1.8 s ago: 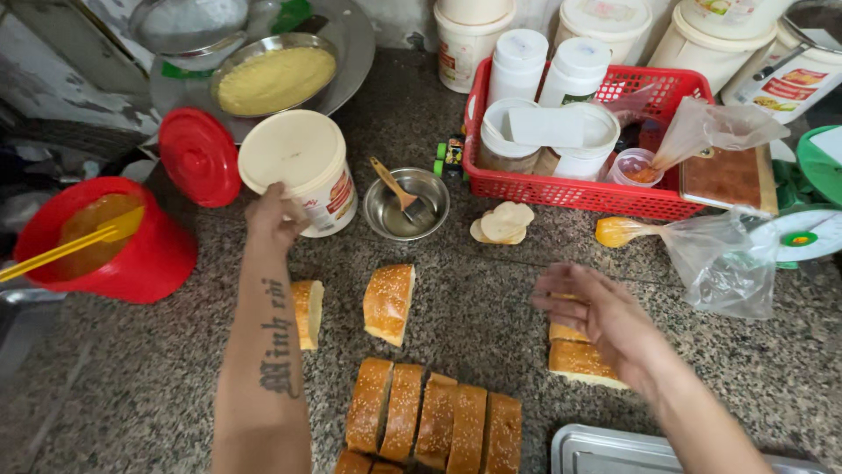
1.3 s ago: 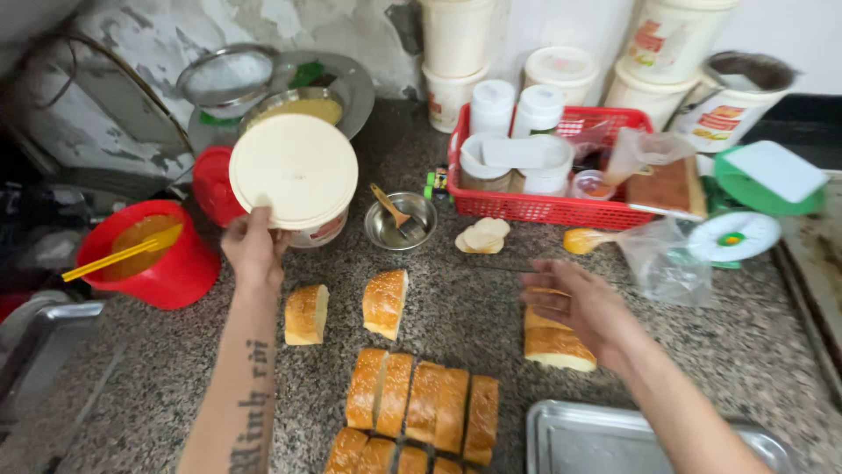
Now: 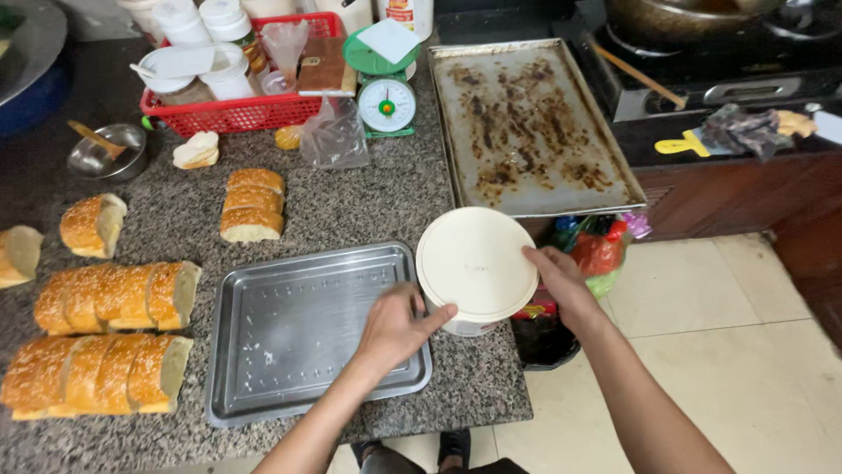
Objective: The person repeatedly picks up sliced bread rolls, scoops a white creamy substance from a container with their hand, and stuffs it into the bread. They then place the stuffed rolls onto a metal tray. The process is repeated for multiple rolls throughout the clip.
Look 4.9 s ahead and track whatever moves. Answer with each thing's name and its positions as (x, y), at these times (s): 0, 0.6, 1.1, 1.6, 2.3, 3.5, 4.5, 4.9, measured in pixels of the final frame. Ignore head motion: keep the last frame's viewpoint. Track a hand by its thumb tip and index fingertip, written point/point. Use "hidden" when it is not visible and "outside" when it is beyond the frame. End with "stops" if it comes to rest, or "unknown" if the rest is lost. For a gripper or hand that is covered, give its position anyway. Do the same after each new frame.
cream plastic tub: (475, 292) (482, 296) (481, 267) (487, 267) (479, 273) stops
round cream plastic lid: (478, 263) (485, 254) (417, 159) (403, 195) stops
sesame bread slice: (159, 373) (159, 373) (159, 373) (159, 373) (159, 373) (159, 343) (213, 256) (360, 206)
left hand: (452, 311)/(418, 309) (472, 311)/(466, 277) (371, 151)/(379, 159) (376, 204)/(380, 201) (258, 285)/(268, 281) (163, 366)/(169, 377) (206, 274)/(143, 244) (369, 216)/(328, 162)
right hand: (525, 246)/(523, 259) (559, 210)/(519, 239) (525, 218)/(526, 235) (529, 215)/(530, 233) (473, 185)/(473, 178) (141, 313)/(162, 298) (251, 280)/(258, 223) (487, 178)/(483, 160)

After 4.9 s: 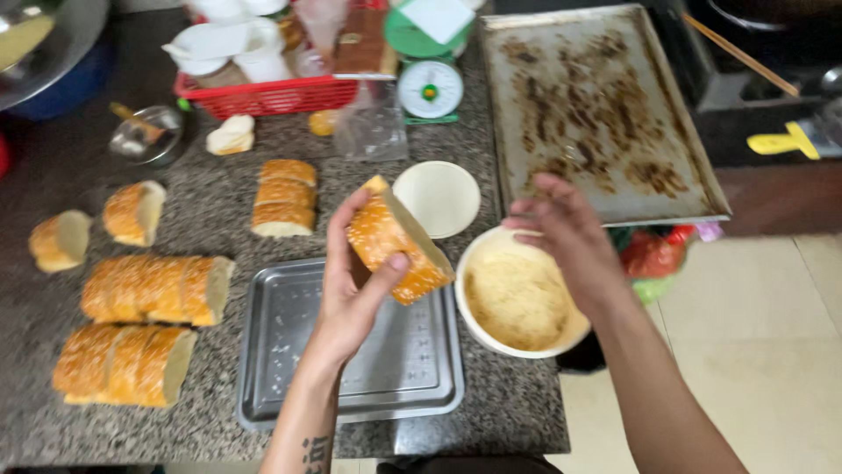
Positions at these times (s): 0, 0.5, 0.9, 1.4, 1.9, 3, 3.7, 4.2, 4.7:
sesame bread slice: (397, 242) (541, 295) (540, 294) (536, 296) (492, 271) (480, 271) (558, 258) (560, 290) (535, 294)
left hand: (406, 257)/(364, 190) (545, 333)/(564, 273) (542, 334)/(560, 278) (542, 336)/(561, 278) (481, 294)/(498, 222) (468, 300)/(473, 207) (534, 302)/(505, 244) (588, 347)/(604, 232) (537, 335)/(554, 271)
right hand: (542, 205)/(537, 180) (678, 238)/(662, 227) (685, 247)/(663, 237) (680, 251)/(656, 242) (564, 281)/(563, 270) (557, 306)/(552, 287) (610, 266)/(605, 229) (587, 284)/(575, 241) (648, 249)/(631, 240)

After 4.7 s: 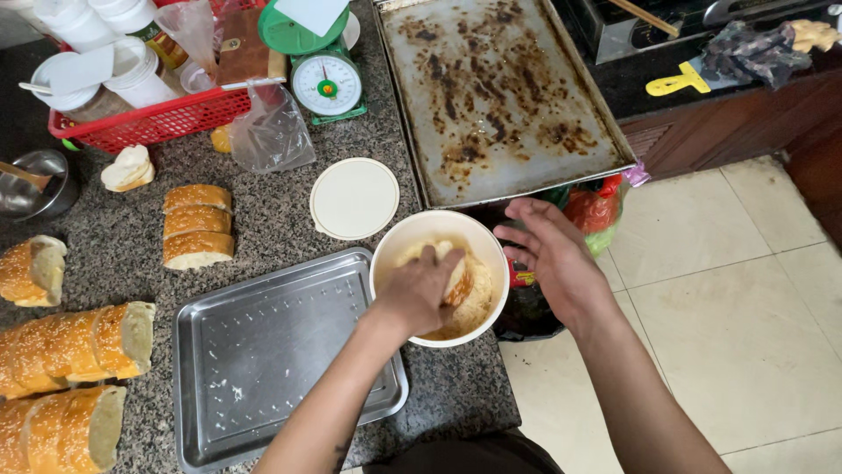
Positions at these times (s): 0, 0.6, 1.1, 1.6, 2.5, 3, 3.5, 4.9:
sesame bread slice: (454, 273) (451, 258) (400, 250) (402, 257) (398, 254) (403, 265) (406, 275) (377, 287)
left hand: (450, 316)/(458, 248) (447, 301)/(449, 233) (397, 284)/(403, 198) (377, 284)/(388, 203) (376, 279)/(383, 199) (384, 293)/(388, 208) (379, 305)/(387, 217) (351, 320)/(355, 229)
right hand: (531, 212)/(519, 205) (537, 215)/(524, 213) (498, 227)/(490, 223) (445, 265)/(440, 251) (444, 275)/(439, 271) (417, 274)/(428, 260) (434, 232)/(429, 239) (387, 239)/(402, 180)

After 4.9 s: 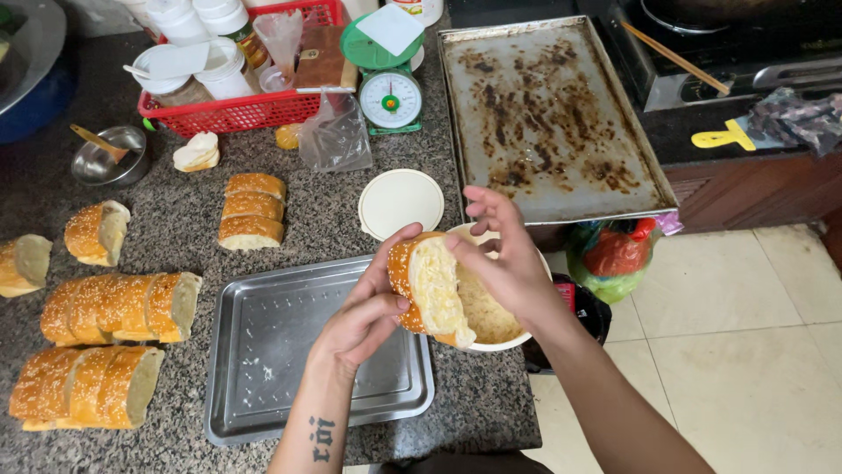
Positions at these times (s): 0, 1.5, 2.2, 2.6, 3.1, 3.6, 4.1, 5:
sesame bread slice: (430, 287) (266, 289) stops
sesame bread slice: (175, 307) (175, 307) (175, 307) (175, 307) (175, 307) (179, 291) (161, 276) (328, 249)
left hand: (407, 312)/(419, 229) (236, 304)/(228, 293) (236, 311)/(236, 294) (235, 312)/(232, 293) (221, 325)/(219, 308) (189, 331)/(197, 326) (155, 306)/(154, 305) (340, 272)/(310, 199)
right hand: (450, 242)/(469, 190) (300, 286)/(308, 283) (300, 284)/(311, 280) (294, 285)/(306, 281) (300, 264)/(310, 263) (161, 258)/(179, 239) (166, 251)/(174, 230) (445, 217)/(452, 192)

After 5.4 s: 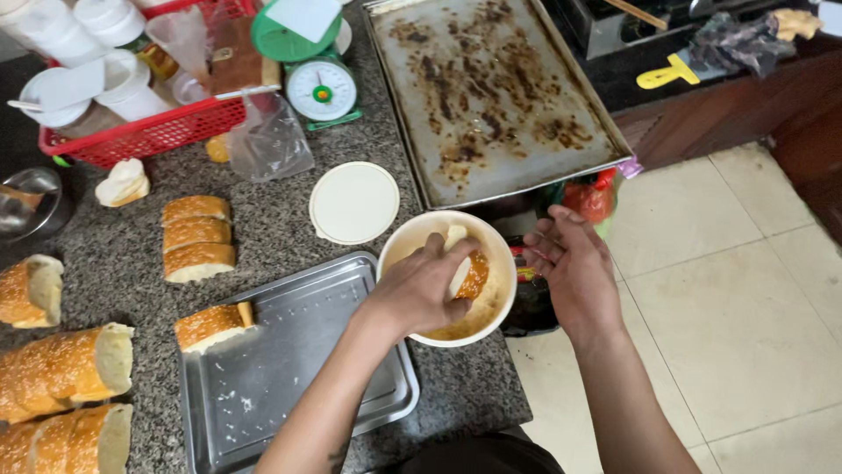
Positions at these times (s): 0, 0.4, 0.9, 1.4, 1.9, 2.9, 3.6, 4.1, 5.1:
sesame bread slice: (466, 267) (465, 275) (465, 262) (428, 255) (444, 278) (404, 279) (380, 256) (456, 242) (466, 263)
left hand: (468, 310)/(477, 241) (465, 315)/(472, 256) (469, 306)/(473, 245) (421, 288)/(433, 199) (413, 307)/(416, 206) (373, 312)/(373, 215) (352, 300)/(329, 202) (421, 286)/(397, 231) (469, 306)/(475, 237)
right hand: (567, 218)/(554, 211) (574, 227)/(559, 224) (578, 228)/(560, 227) (544, 225)/(533, 221) (458, 257)/(477, 227) (444, 282)/(441, 281) (465, 301)/(449, 239) (483, 253)/(482, 205) (577, 218)/(548, 203)

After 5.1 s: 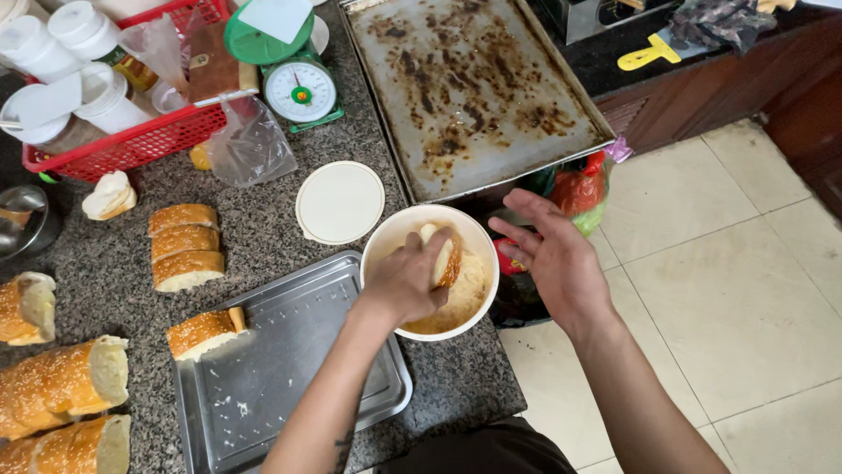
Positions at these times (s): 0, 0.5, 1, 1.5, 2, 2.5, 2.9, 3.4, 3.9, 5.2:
sesame bread slice: (443, 258) (446, 266) (436, 246) (395, 253) (384, 260) (378, 269) (380, 288) (445, 264) (456, 272) (243, 319)
left hand: (445, 302)/(450, 231) (446, 306)/(447, 239) (441, 291)/(436, 223) (386, 287)/(392, 204) (354, 291)/(362, 205) (364, 302)/(367, 215) (349, 322)/(360, 229) (439, 308)/(455, 241) (445, 305)/(469, 246) (223, 356)/(196, 297)
right hand: (544, 209)/(518, 194) (563, 212)/(532, 202) (565, 213)/(535, 208) (513, 223)/(498, 220) (432, 278)/(422, 274) (405, 294)/(417, 272) (397, 265)/(415, 217) (515, 200)/(511, 196) (537, 216)/(530, 214) (301, 296)/(301, 264)

